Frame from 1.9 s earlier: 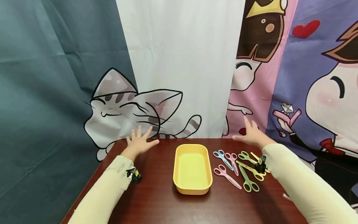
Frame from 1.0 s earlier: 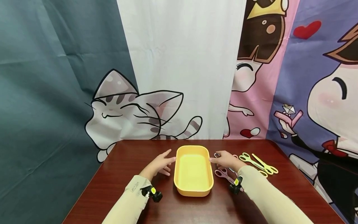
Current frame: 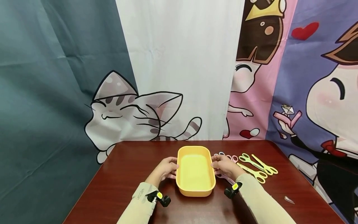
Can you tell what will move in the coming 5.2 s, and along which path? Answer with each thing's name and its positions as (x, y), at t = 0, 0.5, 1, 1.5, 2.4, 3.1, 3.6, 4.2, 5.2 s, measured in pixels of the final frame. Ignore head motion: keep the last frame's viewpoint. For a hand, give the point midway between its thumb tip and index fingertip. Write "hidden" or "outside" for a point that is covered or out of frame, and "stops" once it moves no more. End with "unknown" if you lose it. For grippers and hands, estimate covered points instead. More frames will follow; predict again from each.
pink scissors: (228, 179) (228, 179) (228, 179) (225, 176) (224, 168) (214, 150) (199, 148) (191, 157) (190, 163)
right hand: (210, 163) (219, 159) (223, 169) (224, 174) (224, 165) (213, 147) (197, 145) (190, 155) (189, 161)

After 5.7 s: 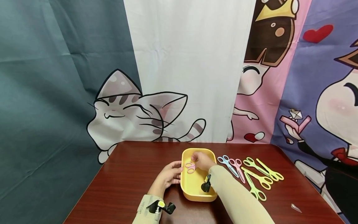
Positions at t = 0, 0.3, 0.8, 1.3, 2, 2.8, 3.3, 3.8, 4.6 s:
right hand: (194, 164) (195, 163) (196, 167) (197, 166) (201, 149) (240, 151) (264, 159) (267, 166) (267, 162)

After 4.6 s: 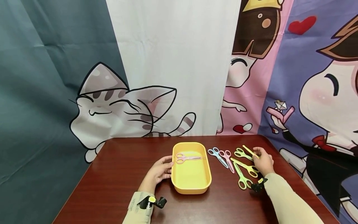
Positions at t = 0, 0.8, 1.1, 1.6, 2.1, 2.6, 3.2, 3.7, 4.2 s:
yellow scissors: (256, 156) (223, 147) (215, 147) (200, 145) (190, 145) (188, 151) (189, 160) (190, 164) (190, 166)
right hand: (255, 153) (222, 145) (214, 145) (198, 143) (188, 143) (186, 151) (188, 159) (188, 163) (189, 164)

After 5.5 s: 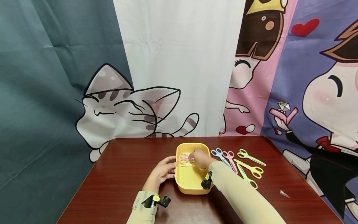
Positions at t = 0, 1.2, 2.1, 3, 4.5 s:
right hand: (192, 162) (193, 152) (202, 151) (197, 162) (201, 166)

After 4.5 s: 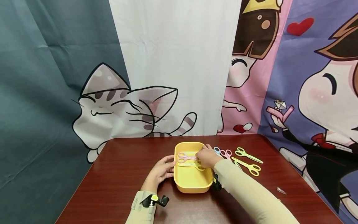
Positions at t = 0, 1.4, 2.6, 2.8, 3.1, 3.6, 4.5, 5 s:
right hand: (199, 165) (198, 168) (197, 166) (197, 166) (196, 165) (201, 153) (245, 162) (245, 164)

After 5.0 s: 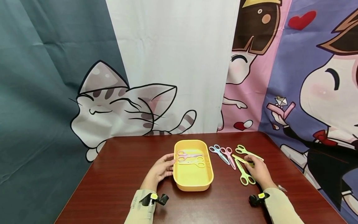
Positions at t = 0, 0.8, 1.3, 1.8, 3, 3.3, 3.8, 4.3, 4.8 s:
yellow scissors: (248, 163) (251, 167) (256, 169) (255, 169) (254, 169) (247, 162) (222, 155) (197, 156) (191, 164)
right hand: (246, 162) (252, 167) (256, 167) (255, 167) (250, 168) (244, 160) (217, 154) (194, 158) (185, 167)

